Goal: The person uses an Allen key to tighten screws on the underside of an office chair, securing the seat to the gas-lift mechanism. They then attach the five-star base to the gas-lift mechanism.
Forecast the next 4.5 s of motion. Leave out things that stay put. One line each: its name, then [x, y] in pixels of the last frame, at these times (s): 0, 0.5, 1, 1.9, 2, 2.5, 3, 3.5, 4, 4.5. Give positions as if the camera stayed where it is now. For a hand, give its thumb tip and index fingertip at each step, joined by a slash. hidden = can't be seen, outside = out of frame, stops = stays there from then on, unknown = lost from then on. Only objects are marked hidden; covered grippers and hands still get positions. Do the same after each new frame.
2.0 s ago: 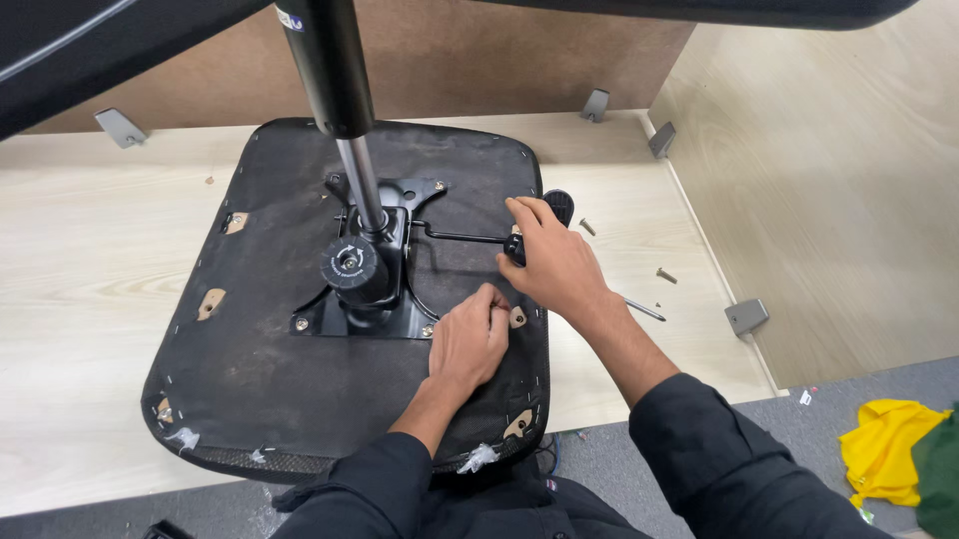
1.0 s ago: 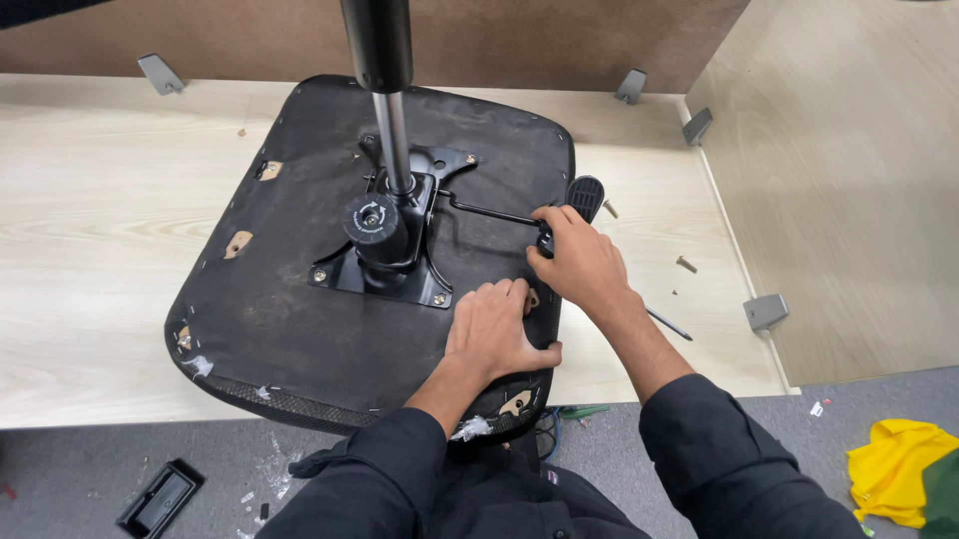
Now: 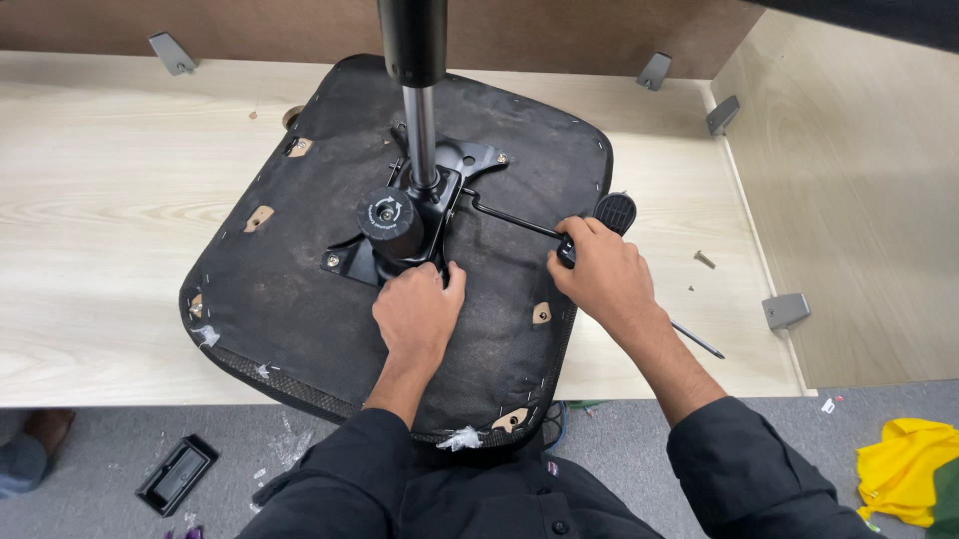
black office chair (seat with gas lift and base): [402, 249] [406, 252] [445, 251] [421, 235] [422, 239] [435, 247] [437, 247] [443, 252] [437, 259] [447, 252]
black-handled screwdriver: [568, 253] [567, 273] [537, 321] [637, 263] [619, 277] [562, 300] [591, 293] [559, 308] [538, 313] [507, 329]
brass-coloured screw: hidden hidden hidden hidden [453, 284] [455, 299] [457, 314] [459, 328] hidden hidden
left hand: [453, 268]/[435, 294] [446, 262]/[429, 286] [442, 248]/[424, 259] [442, 242]/[453, 239] [481, 273]/[470, 285] [473, 290]/[485, 348] [485, 309]/[488, 352] [496, 326]/[490, 320] [487, 339]/[502, 339] [484, 307]/[486, 336]
right hand: [554, 257]/[565, 235] [554, 283]/[564, 251] [535, 340]/[555, 316] [652, 189]/[645, 213] [641, 205]/[632, 235] [522, 294]/[532, 300] [610, 237]/[601, 266] [586, 248]/[565, 277] [549, 272]/[545, 285] [512, 302]/[510, 311]

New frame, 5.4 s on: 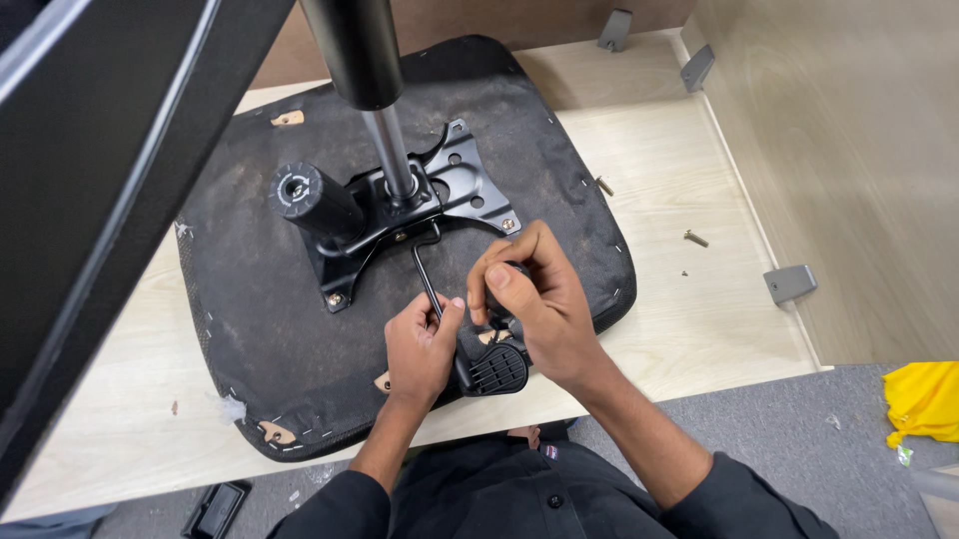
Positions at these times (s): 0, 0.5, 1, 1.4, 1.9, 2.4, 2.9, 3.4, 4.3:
black office chair (seat with gas lift and base): [402, 244] [406, 241] [405, 247] [387, 270] [401, 263] [397, 275] [399, 278] [416, 283] [412, 283]
black-handled screwdriver: [502, 296] [492, 293] [489, 307] [471, 345] [472, 353] [462, 296] [443, 299] [449, 302] [466, 377]
left hand: [460, 298]/[453, 321] [465, 313]/[458, 314] [446, 329]/[443, 330] [419, 359]/[413, 356] [438, 355]/[427, 381] [427, 365]/[423, 394] [427, 365]/[420, 396] [418, 370]/[406, 381] [384, 349]/[387, 356]
right hand: [499, 266]/[507, 272] [477, 278]/[485, 280] [470, 283]/[476, 286] [461, 285]/[469, 297] [454, 293]/[457, 305] [446, 317]/[420, 275] [435, 324]/[411, 274] [441, 326]/[421, 272] [437, 317]/[446, 326]

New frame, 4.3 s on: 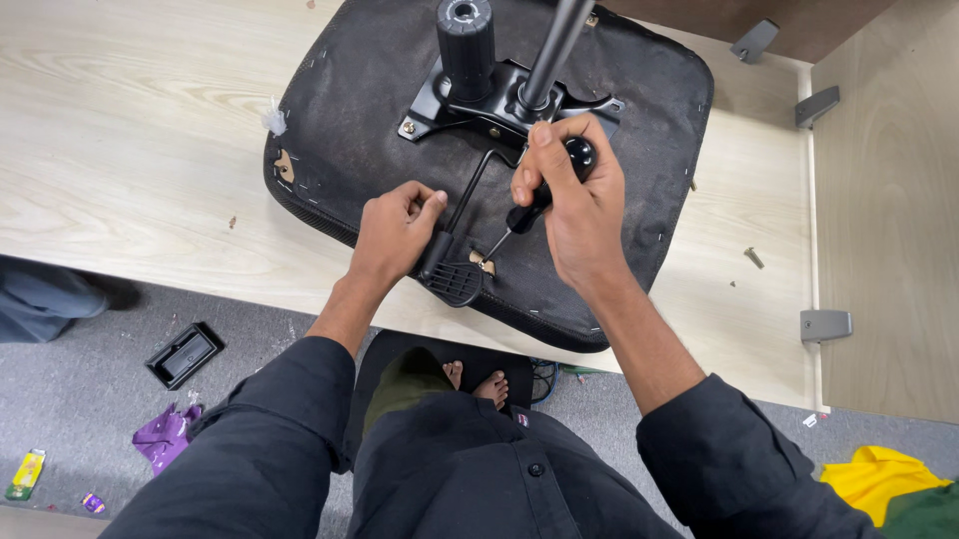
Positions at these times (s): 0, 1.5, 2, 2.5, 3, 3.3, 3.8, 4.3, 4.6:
black office chair (seat with gas lift and base): [491, 150] [473, 131] [480, 138] [468, 133] [486, 135] [476, 135] [470, 130] stops
black-handled screwdriver: [536, 202] [504, 209] [507, 211] [502, 210] [487, 213] stops
brass-coloured screw: hidden [467, 209] [458, 190] [444, 190] stops
left hand: [442, 195]/[438, 209] [441, 201]/[452, 186] [443, 200]/[458, 174] [475, 239]/[484, 227] [493, 258]/[474, 242] [493, 237]/[492, 228] [491, 238]/[491, 179] [495, 243]/[502, 201] [500, 238]/[500, 228]
right hand: [543, 131]/[540, 151] [526, 163]/[500, 178] [534, 162]/[530, 176] [534, 156]/[494, 170] [506, 164]/[459, 182] [518, 157]/[493, 165] [523, 152]/[494, 167] [503, 174]/[484, 174] [511, 167]/[486, 160]

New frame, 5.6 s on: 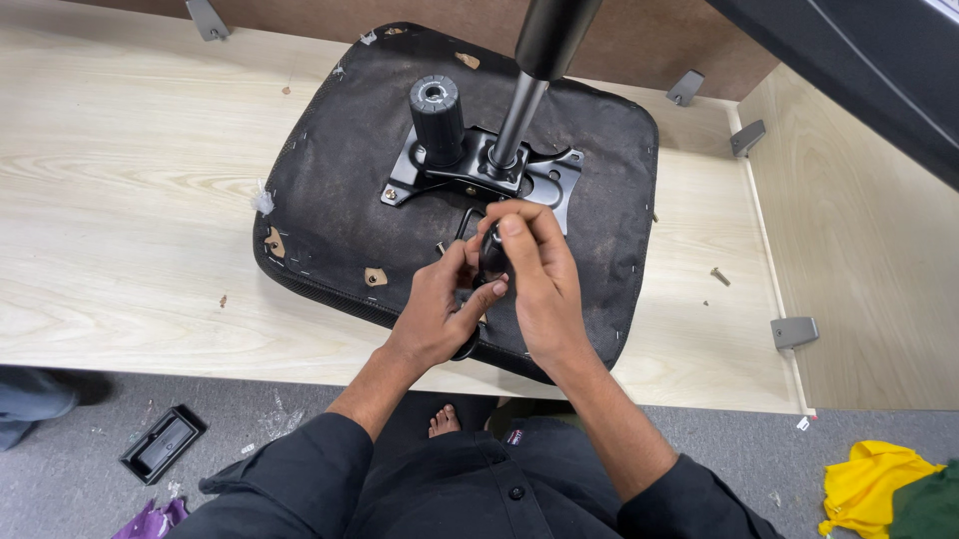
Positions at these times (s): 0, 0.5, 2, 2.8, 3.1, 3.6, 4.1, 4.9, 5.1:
left hand: [510, 283]/[493, 267] [510, 287]/[503, 242] [508, 286]/[495, 264] [509, 289]/[492, 269] [505, 290]/[496, 245] [505, 292]/[499, 242] [504, 287]/[493, 266] [504, 291]/[484, 236] [501, 284]/[479, 276]
right hand: [512, 224]/[492, 220] [508, 223]/[488, 220] [501, 225]/[491, 221] [492, 241]/[494, 220] [495, 236]/[488, 222] [502, 229]/[490, 224] [502, 231]/[493, 223] [483, 243]/[477, 220] [485, 236]/[476, 223]

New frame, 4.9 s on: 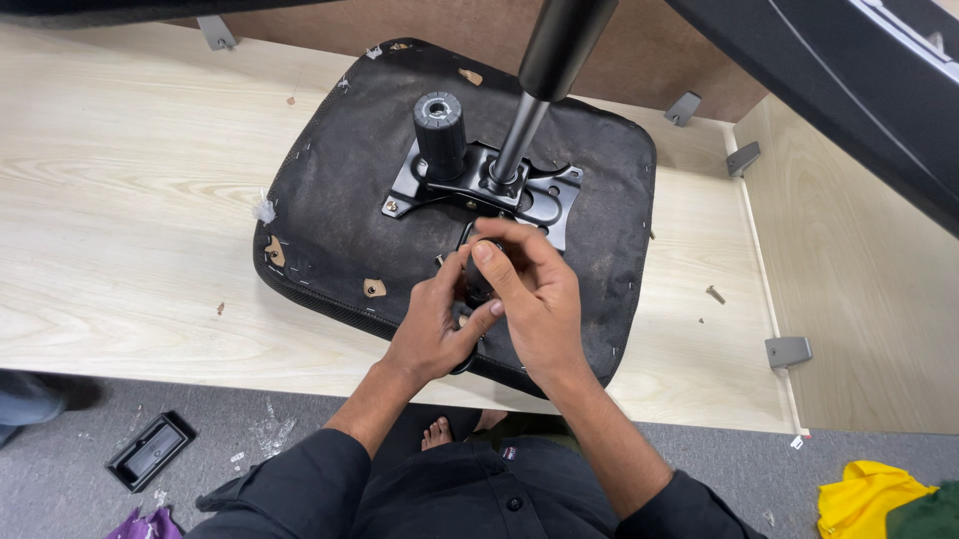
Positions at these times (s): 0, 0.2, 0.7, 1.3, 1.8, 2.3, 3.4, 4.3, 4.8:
black-handled screwdriver: [478, 279] [479, 275] [481, 275] [477, 273] [480, 256] [478, 264] [491, 268] stops
left hand: [505, 302]/[486, 247] [503, 295]/[480, 287] [502, 294]/[479, 289] [501, 297]/[478, 290] [498, 295]/[490, 266] [499, 296]/[493, 260] [498, 290]/[502, 274] [504, 299]/[502, 292] [512, 299]/[495, 286]
right hand: [486, 255]/[480, 232] [488, 248]/[478, 235] [491, 249]/[484, 231] [490, 250]/[484, 234] [475, 258]/[475, 233] [483, 253]/[477, 232] [504, 241]/[493, 226] [508, 243]/[499, 226] [495, 246]/[499, 223]

